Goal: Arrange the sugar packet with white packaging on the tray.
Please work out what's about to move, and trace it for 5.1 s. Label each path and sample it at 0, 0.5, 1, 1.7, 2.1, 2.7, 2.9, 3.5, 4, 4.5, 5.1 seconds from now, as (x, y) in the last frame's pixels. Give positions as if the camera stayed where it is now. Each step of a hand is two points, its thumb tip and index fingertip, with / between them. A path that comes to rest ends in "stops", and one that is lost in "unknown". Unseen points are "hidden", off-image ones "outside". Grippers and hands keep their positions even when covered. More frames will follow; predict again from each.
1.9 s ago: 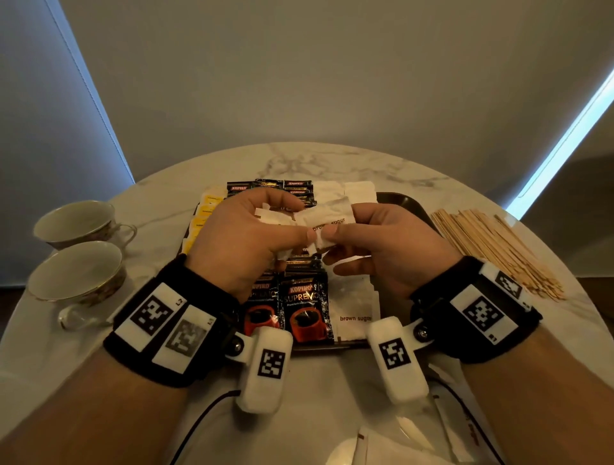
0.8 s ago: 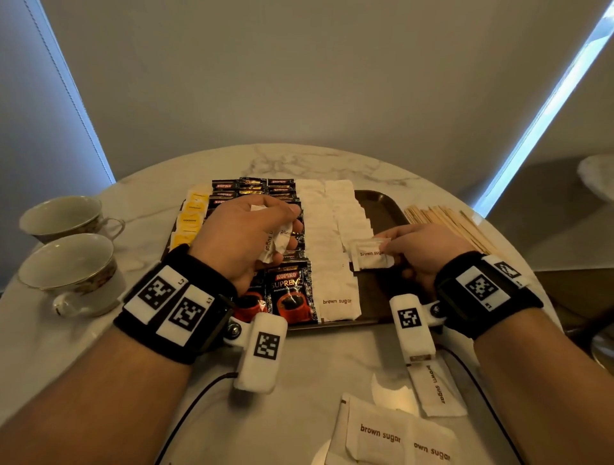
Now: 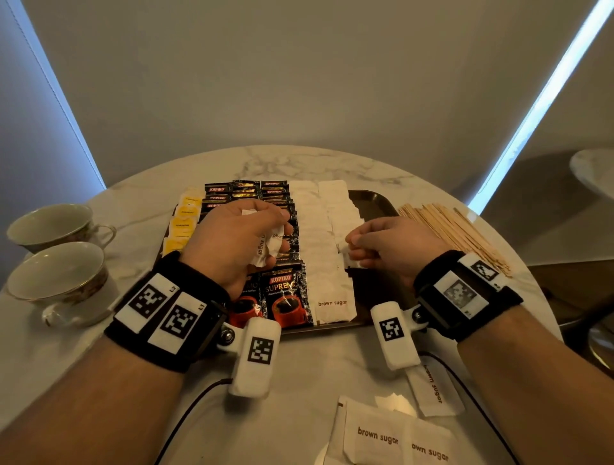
white brown sugar packet: (349, 255) hidden hidden hidden hidden hidden hidden (363, 264) hidden hidden hidden
white brown sugar packet: hidden (296, 239) (302, 216) (307, 220) (310, 223) (319, 222) (312, 223) (374, 245) (368, 263) stops
bunch of white sugar packets: (268, 242) (276, 247) (270, 236) (258, 217) (260, 217) (271, 223) (264, 219) (270, 231) (258, 226) stops
left hand: (286, 215)/(287, 215) (290, 249)/(290, 204) (296, 206)/(296, 211) (296, 193)/(289, 208) (292, 228)/(290, 219) (318, 232)/(306, 226) (306, 235)/(295, 228) (291, 207)/(297, 221) (279, 202)/(283, 211) stops
right hand: (354, 241)/(348, 243) (294, 235)/(299, 237) (315, 209)/(312, 210) (304, 237)/(300, 217) (322, 209)/(323, 212) (309, 236)/(305, 221) (315, 225)/(309, 221) (388, 246)/(386, 237) (383, 262)/(381, 256) (368, 237)/(366, 236) (367, 205)/(370, 208)

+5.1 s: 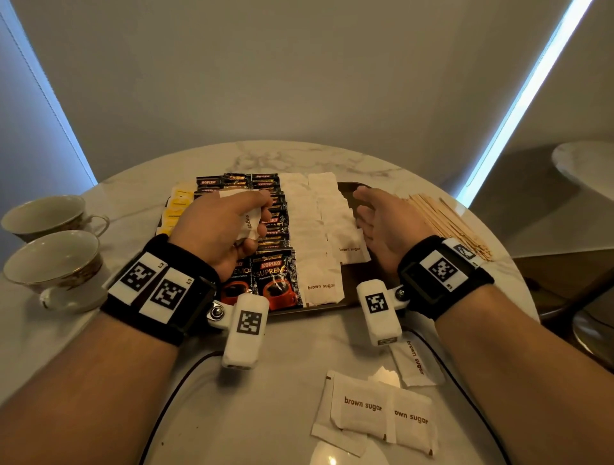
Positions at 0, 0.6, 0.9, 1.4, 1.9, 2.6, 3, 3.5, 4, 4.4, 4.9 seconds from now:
white brown sugar packet: hidden hidden hidden (281, 198) (294, 212) (290, 206) (359, 250) (351, 255) stops
white brown sugar packet: hidden hidden hidden hidden hidden hidden hidden hidden hidden (289, 223) (294, 202)
bunch of white sugar packets: (246, 217) (250, 219) (268, 207) (256, 223) (258, 217) (256, 221) (253, 221) (249, 223) (274, 227) (264, 238) (255, 221)
left hand: (267, 194)/(269, 200) (262, 209)/(269, 200) (276, 212)/(277, 189) (289, 210)/(275, 199) (283, 199)/(283, 205) (272, 192)/(274, 196) (270, 189)/(272, 193) (267, 196)/(270, 194) (272, 240)/(284, 197) (273, 238)/(290, 206) (277, 190)/(279, 195)
right hand: (353, 193)/(357, 197) (353, 183)/(351, 186) (299, 178)/(295, 177) (285, 190)/(282, 196) (284, 217)/(284, 207) (307, 206)/(307, 204) (373, 249)/(369, 244) (370, 237)/(371, 230) (316, 203)/(311, 199) (291, 216)/(297, 214) (293, 220)/(294, 199)

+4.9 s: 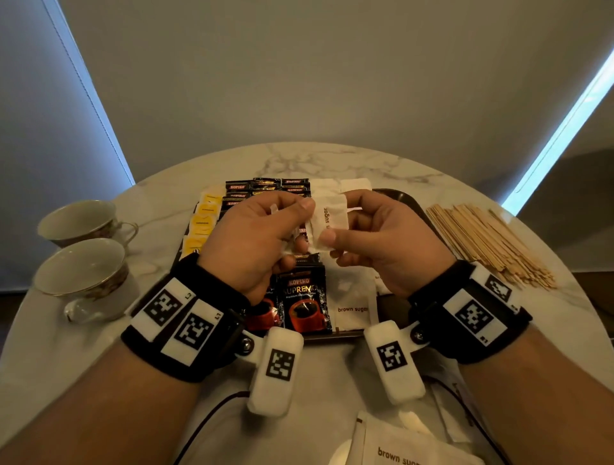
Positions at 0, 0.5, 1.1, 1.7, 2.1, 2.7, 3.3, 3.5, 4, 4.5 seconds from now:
white brown sugar packet: (328, 220) (343, 219) (334, 225) (397, 281) (394, 289) (393, 294) (393, 294) (393, 294) (393, 294) hidden
white brown sugar packet: hidden hidden hidden hidden hidden hidden (335, 218) (334, 224) (346, 240) (401, 290)
bunch of white sugar packets: (284, 235) (281, 225) (282, 226) (292, 245) (291, 245) (321, 248) hidden hidden hidden hidden
left hand: (309, 202)/(311, 207) (324, 232)/(319, 226) (325, 226)/(316, 227) (299, 231)/(304, 212) (292, 241)/(302, 214) (315, 260)/(330, 184) (320, 205)/(324, 221) (331, 236)/(325, 233) (330, 221)/(328, 239) (319, 226)/(329, 229)
right hand: (325, 237)/(327, 211) (339, 220)/(336, 217) (344, 214)/(339, 215) (410, 272)/(401, 266) (403, 270)/(401, 262) (334, 227)/(334, 233) (345, 207)/(343, 213) (332, 226)/(329, 219) (357, 222)/(352, 228) (414, 276)/(405, 276)

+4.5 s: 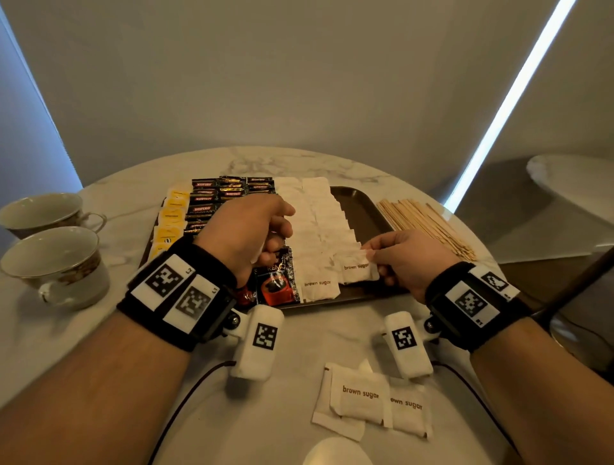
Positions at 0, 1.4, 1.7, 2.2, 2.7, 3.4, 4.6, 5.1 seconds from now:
white brown sugar packet: (357, 266) (355, 278) (355, 278) (355, 278) (355, 278) hidden hidden hidden
white brown sugar packet: hidden (307, 228) (309, 223) (312, 222) (346, 254) (360, 277) stops
left hand: (286, 210)/(294, 214) (303, 233)/(308, 220) (306, 236)/(313, 209) (302, 214)/(304, 197) (332, 263)/(331, 235) (320, 301)/(333, 292) (341, 320)/(353, 286) (347, 289)/(340, 271)
right hand: (368, 254)/(360, 255) (306, 203)/(304, 213) (319, 196)/(311, 209) (314, 221)/(316, 218) (350, 248)/(343, 238) (374, 267)/(373, 263) (378, 212)/(360, 219) (368, 198)/(353, 210)

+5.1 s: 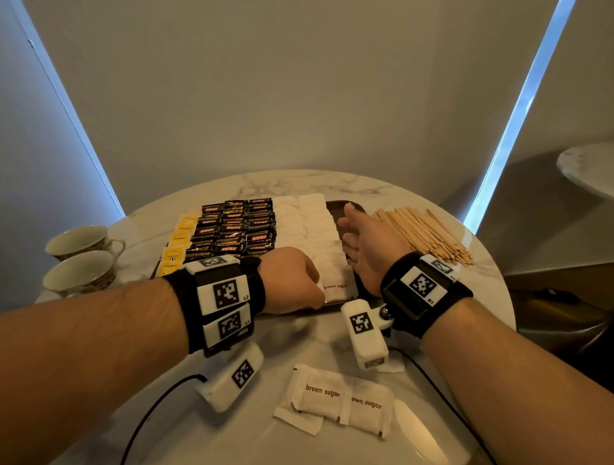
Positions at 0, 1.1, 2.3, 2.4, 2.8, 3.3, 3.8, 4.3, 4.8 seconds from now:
pile of white sugar packets: (336, 399) (336, 399) (249, 289) (246, 275) (267, 237) (252, 231) (249, 238) (240, 235) (242, 237)
white brown sugar packet: (391, 362) (391, 362) (317, 311) (303, 284) (285, 215) (285, 217) (275, 222) (295, 258) (290, 264)
left hand: (321, 294)/(320, 279) (321, 226)/(327, 221) (246, 315)/(263, 301) (244, 302)/(272, 272) (280, 224)/(293, 217) (266, 214)/(261, 215) (265, 219)/(259, 218) (250, 214)/(250, 214) (247, 222)/(251, 215)
right hand: (342, 209)/(337, 221) (331, 173)/(329, 185) (310, 331)/(295, 318) (301, 296)/(286, 279) (271, 225)/(271, 220) (281, 201)/(276, 207) (281, 220)/(281, 219) (305, 247)/(302, 248) (297, 249)/(299, 252)

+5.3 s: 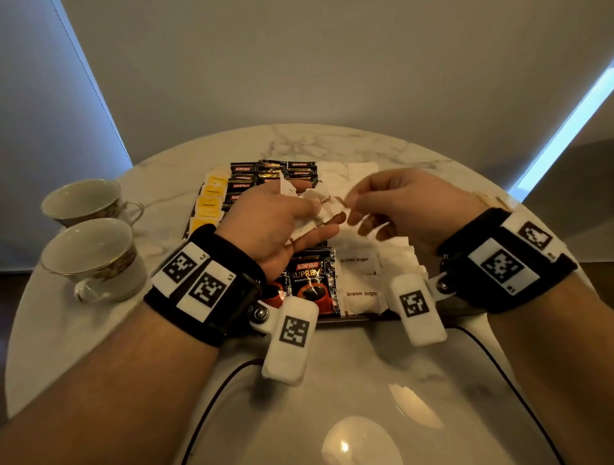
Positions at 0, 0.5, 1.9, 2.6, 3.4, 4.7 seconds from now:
pile of white sugar packets: (309, 209) (297, 206) (303, 214) (296, 209) (316, 219) (302, 201)
white brown sugar packet: hidden (332, 198) (361, 197) (397, 256) stops
white brown sugar packet: hidden hidden hidden hidden (328, 212) (347, 197)
left hand: (319, 209)/(316, 188) (329, 192)/(330, 197) (331, 188)/(337, 198) (321, 186)/(324, 191) (333, 195)/(329, 193) (318, 209)/(323, 179)
right hand: (347, 203)/(345, 209) (338, 200)/(342, 199) (376, 191)/(373, 187) (404, 249)/(404, 247) (334, 203)/(339, 205) (360, 200)/(358, 199)

